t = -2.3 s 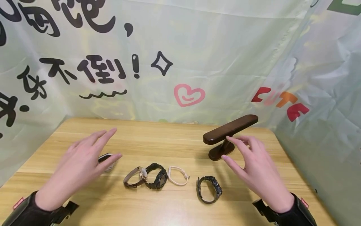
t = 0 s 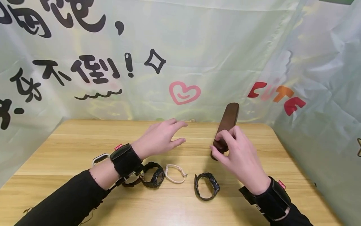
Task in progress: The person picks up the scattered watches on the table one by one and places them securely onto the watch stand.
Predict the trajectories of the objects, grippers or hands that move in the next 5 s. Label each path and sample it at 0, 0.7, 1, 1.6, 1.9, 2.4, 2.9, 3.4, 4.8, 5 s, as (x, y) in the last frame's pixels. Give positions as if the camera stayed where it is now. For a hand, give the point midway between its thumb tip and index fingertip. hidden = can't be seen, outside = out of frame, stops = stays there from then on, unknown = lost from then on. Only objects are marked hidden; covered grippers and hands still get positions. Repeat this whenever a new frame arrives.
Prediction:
dark wooden T-shaped watch stand: (227, 126) (235, 127) (235, 127) (213, 131) (202, 132) (192, 131) (187, 128) (178, 126) (167, 126) (166, 126)
left hand: (190, 133) (190, 132) (190, 131) (185, 125) (177, 120) (169, 119) (163, 121) (153, 121) (137, 123) (137, 123)
right hand: (219, 146) (245, 141) (246, 141) (233, 142) (225, 143) (218, 137) (223, 133) (214, 129) (205, 126) (204, 126)

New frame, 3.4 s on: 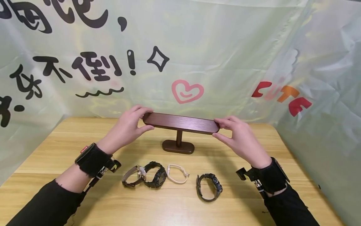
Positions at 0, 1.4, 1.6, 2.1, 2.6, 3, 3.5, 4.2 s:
dark wooden T-shaped watch stand: (180, 126) (169, 126) stops
left hand: (155, 120) (139, 122) (139, 122) (139, 121) (138, 121) (137, 121) (137, 121) (153, 132)
right hand: (218, 129) (208, 126) (208, 126) (208, 126) (207, 126) (208, 128) (212, 130) (217, 160)

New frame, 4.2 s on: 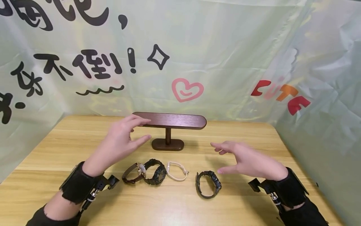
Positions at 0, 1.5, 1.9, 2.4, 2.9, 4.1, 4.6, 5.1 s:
black digital sports watch: (209, 185) (208, 184) (205, 184) (204, 181) (203, 178) (193, 173) (191, 168) (191, 163)
left hand: (153, 129) (182, 162) (183, 166) (186, 170) (191, 174) (193, 174) (190, 170) (188, 164)
right hand: (217, 158) (211, 187) (209, 185) (209, 182) (208, 179) (197, 175) (194, 170) (193, 165)

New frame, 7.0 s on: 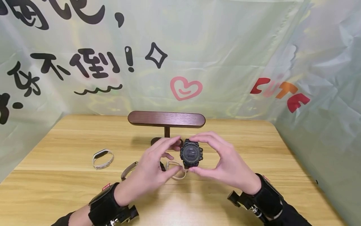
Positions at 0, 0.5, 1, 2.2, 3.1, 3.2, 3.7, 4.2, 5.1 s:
black digital sports watch: (191, 154) (201, 141) (210, 131) (214, 119) (202, 118) (201, 118) (196, 118) (191, 119) (185, 120)
left hand: (184, 153) (159, 129) (142, 119) (139, 119) stops
right hand: (192, 156) (203, 143) (212, 134) (217, 119) (205, 119) (204, 119) (199, 119) (195, 120) (187, 121)

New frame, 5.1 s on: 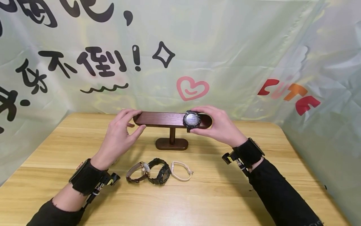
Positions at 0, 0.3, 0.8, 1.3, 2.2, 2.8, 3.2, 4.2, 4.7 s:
black digital sports watch: (192, 121) (189, 121) (186, 121) (184, 121) (180, 121) stops
left hand: (145, 119) (145, 119) (145, 119) (145, 119) (145, 119) (145, 119) (145, 119) (156, 128) (167, 144)
right hand: (194, 122) (191, 122) (188, 123) (186, 123) (182, 123) (184, 122) (189, 121) (185, 157) (184, 159)

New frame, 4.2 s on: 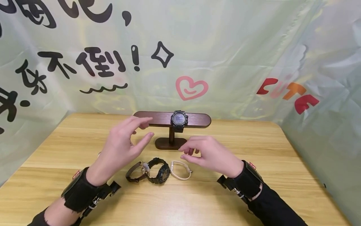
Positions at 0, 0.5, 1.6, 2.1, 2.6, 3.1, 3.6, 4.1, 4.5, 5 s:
white round-faced watch: (181, 170) (181, 170) (181, 172) (181, 172) (182, 168) (182, 160) (182, 158) (181, 156) (181, 154) (180, 151)
left hand: (155, 128) (166, 143) (171, 153) (171, 154) (171, 155) (171, 154) (172, 155) (174, 155) (175, 153) (176, 151)
right hand: (184, 156) (184, 159) (183, 167) (184, 166) (183, 160) (184, 153) (185, 150) (186, 148) (186, 145) (186, 143)

